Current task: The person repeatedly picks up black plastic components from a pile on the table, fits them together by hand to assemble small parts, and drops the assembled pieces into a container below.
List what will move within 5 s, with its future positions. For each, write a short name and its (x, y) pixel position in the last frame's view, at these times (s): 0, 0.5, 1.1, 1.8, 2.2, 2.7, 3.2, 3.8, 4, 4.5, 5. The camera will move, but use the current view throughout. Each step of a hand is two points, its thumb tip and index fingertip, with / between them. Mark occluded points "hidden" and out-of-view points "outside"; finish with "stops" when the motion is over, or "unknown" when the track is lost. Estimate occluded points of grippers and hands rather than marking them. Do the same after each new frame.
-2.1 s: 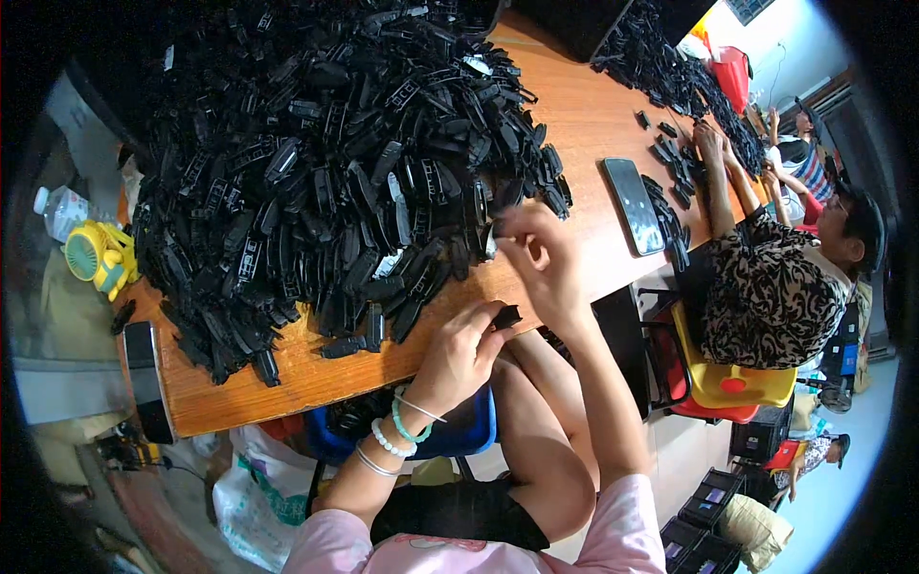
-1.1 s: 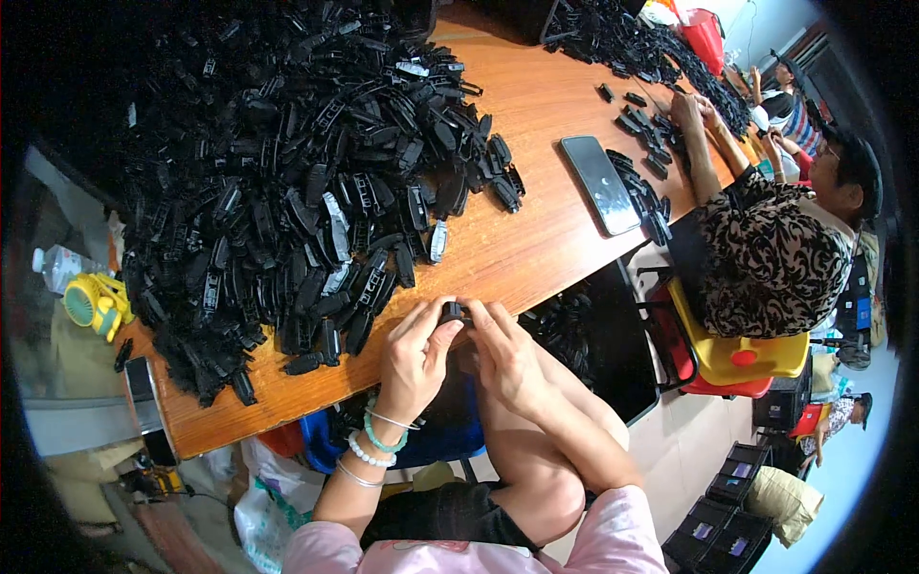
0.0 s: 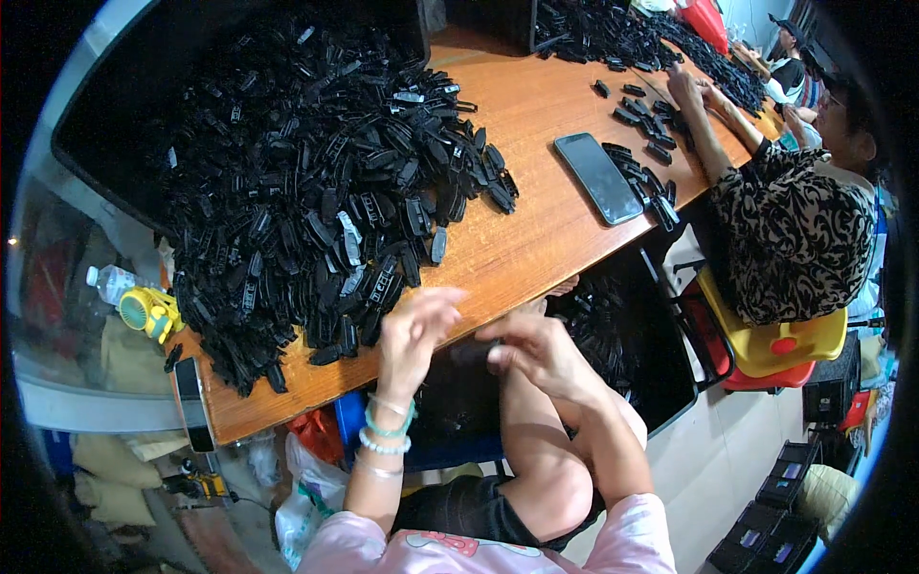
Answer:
black plastic cover: (438, 245) (457, 251) (458, 272) (459, 301) (460, 306) (454, 306) (459, 311) (480, 339) (496, 362) hidden hidden
black plastic clip frame: hidden hidden hidden (485, 293) (482, 305) (472, 308) (474, 301) (491, 341) hidden hidden hidden
black plastic cover: (411, 265) (411, 265) (411, 265) (411, 265) (411, 265) (411, 265) (411, 265) (411, 265) (411, 265) (444, 268) (452, 289)
left hand: (452, 310)/(459, 301) (462, 257)/(448, 261) (453, 302)/(443, 287) (459, 309)/(450, 288) (459, 314)/(453, 297) (458, 312)/(452, 302) (469, 316)/(466, 296) (472, 354)/(477, 328) (463, 302)/(460, 286) (449, 282)/(440, 286) (462, 305)/(451, 306)
right hand: (493, 354)/(484, 327) (500, 335)/(501, 330) (464, 157)/(479, 148) (488, 300)/(479, 256) (488, 319)/(473, 290) (484, 331)/(472, 294) (478, 328)/(473, 290) (486, 353)/(485, 325) (494, 375)/(487, 351) (511, 263)/(512, 262) (474, 134)/(476, 127)

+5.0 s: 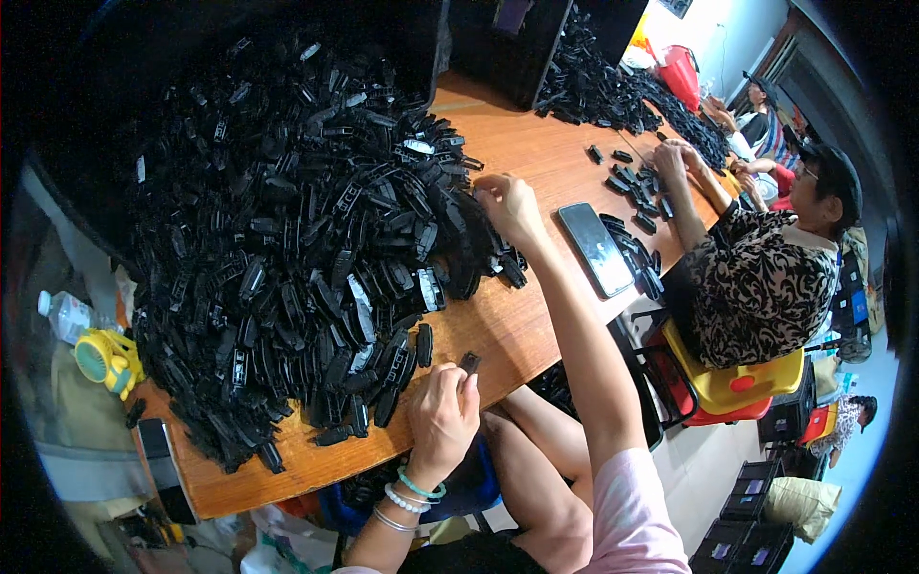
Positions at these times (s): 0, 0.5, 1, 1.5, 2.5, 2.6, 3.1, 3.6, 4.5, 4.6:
black plastic cover: (468, 364) (470, 366) (461, 361) (470, 370) (472, 405) (474, 414) hidden hidden hidden hidden
black plastic clip frame: hidden hidden (506, 264) (497, 364) (481, 404) (483, 411) hidden hidden hidden hidden
black plastic cover: (424, 344) (424, 344) (424, 344) (424, 344) (424, 344) (424, 344) (420, 327) (454, 373) stops
left hand: (472, 377)/(462, 378) (473, 380)/(462, 379) (461, 376)/(452, 374) (472, 376)/(462, 364) (458, 405)/(458, 388) (462, 414)/(461, 396) (421, 338)/(412, 338) (444, 376)/(443, 369) (458, 381)/(448, 364) (460, 382)/(450, 365)
right hand: (479, 196)/(480, 187) (480, 182)/(494, 184) (516, 252)/(508, 235) (502, 369)/(495, 343) (468, 422)/(473, 401) (473, 427)/(475, 403) (471, 421)/(466, 412) (483, 208)/(487, 203) (512, 348)/(488, 335) (508, 359)/(486, 342)

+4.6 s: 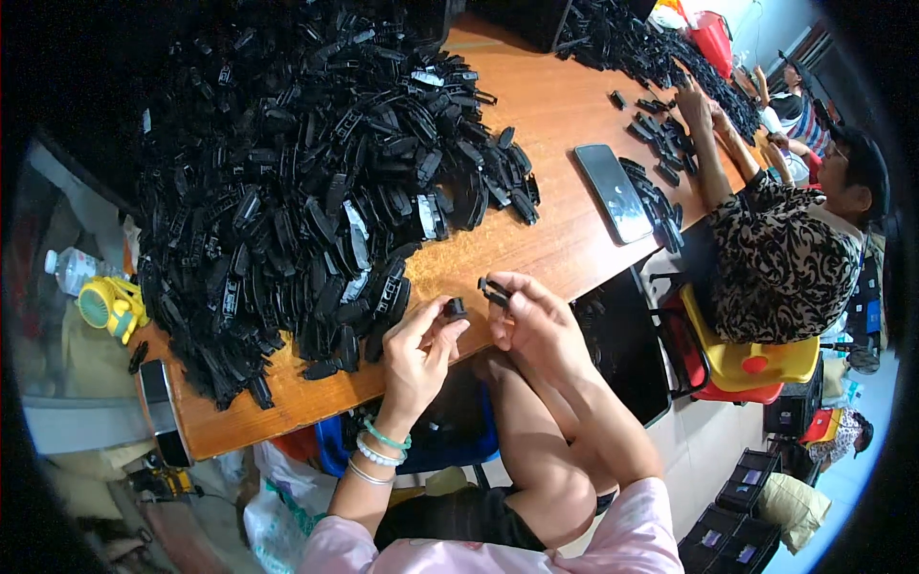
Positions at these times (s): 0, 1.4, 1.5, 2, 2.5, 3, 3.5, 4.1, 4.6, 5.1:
black plastic cover: hidden (398, 293) (399, 294) (459, 330) (465, 324) (464, 323) (464, 323) (457, 335) (460, 345) (458, 350)
black plastic clip frame: hidden hidden hidden hidden hidden hidden (501, 189) (491, 336) (498, 342) (474, 354)
left hand: (457, 321)/(449, 303) (393, 301)/(380, 298) (391, 299)/(377, 295) (462, 342)/(453, 341) (467, 337)/(455, 338) (468, 336)/(456, 337) (468, 334)/(455, 336) (456, 348)/(448, 329) (463, 359)/(451, 337) (466, 366)/(460, 345)
right hand: (508, 298)/(487, 279) (477, 329)/(473, 321) (502, 261)/(497, 254) (482, 183)/(487, 163) (528, 218)/(525, 211) (494, 206)/(502, 203) (506, 194)/(517, 191) (491, 350)/(483, 303) (493, 364)/(483, 325) (480, 371)/(469, 334)

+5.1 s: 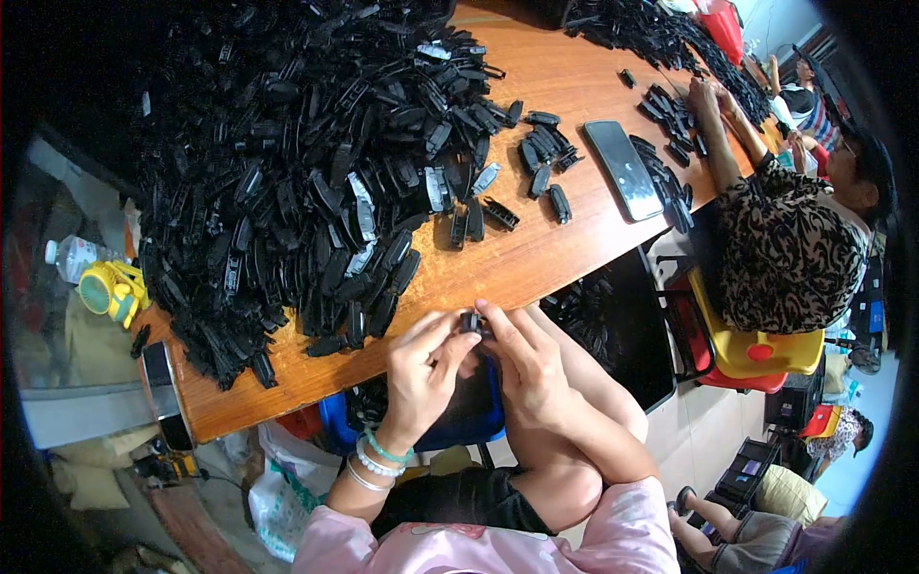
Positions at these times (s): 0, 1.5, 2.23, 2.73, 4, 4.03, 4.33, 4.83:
black plastic clip frame: hidden hidden (500, 88) (525, 128) (418, 339) (423, 335) (444, 337) (444, 345)
left hand: (476, 339)/(470, 318) (552, 219)/(552, 189) (518, 260)/(503, 226) (535, 297)/(530, 254) (394, 336)/(400, 330) (401, 334)/(411, 328) (422, 350)/(418, 329) (421, 364)/(406, 338)
right hand: (490, 345)/(479, 306) (496, 76)/(498, 58) (498, 89)/(505, 77) (535, 117)/(535, 118) (432, 323)/(409, 301) (426, 327)/(405, 301) (439, 352)/(420, 310) (438, 367)/(428, 325)

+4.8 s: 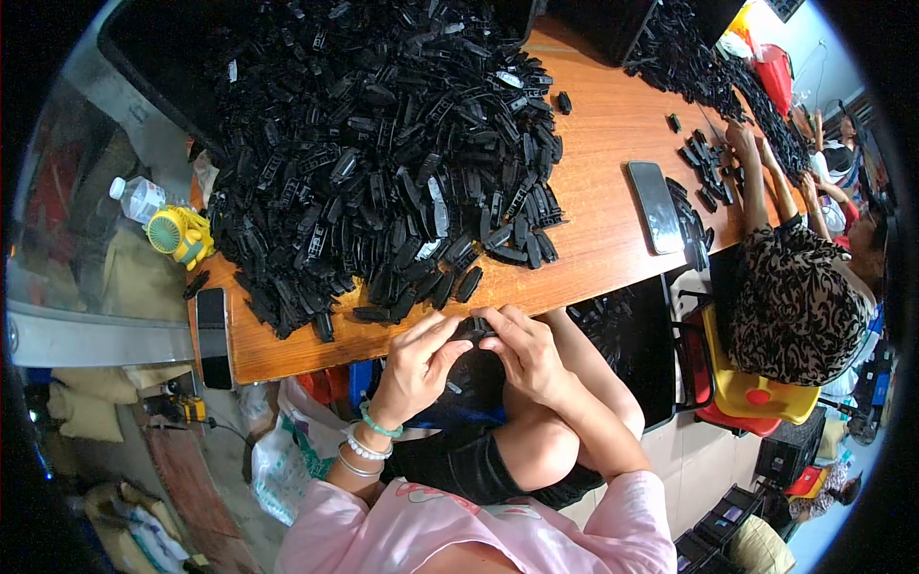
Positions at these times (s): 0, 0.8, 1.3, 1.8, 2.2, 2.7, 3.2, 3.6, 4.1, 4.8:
black plastic cover: (468, 284) (468, 284) (471, 271) (451, 303) (443, 296) (475, 310) (464, 353) hidden hidden hidden
black plastic clip frame: hidden hidden hidden (470, 64) (477, 284) (491, 312) (479, 354) hidden hidden hidden
black plastic cover: hidden hidden hidden hidden hidden (443, 288) (443, 288) (449, 298) (456, 309) (453, 315)
left hand: (464, 341)/(455, 318) (468, 351)/(475, 327) (467, 307)/(476, 285) (467, 318)/(447, 308) (454, 313)/(454, 289) (481, 329)/(471, 307) (458, 368)/(467, 346) (448, 300)/(442, 297) (446, 319)/(443, 305) (461, 330)/(455, 308)
right hand: (477, 346)/(476, 310) (485, 350)/(488, 332) (496, 165)/(497, 165) (466, 68)/(467, 51) (479, 296)/(463, 270) (487, 336)/(486, 296) (474, 371)/(479, 350) (502, 292)/(498, 289) (444, 77)/(443, 72) (490, 298)/(486, 272)

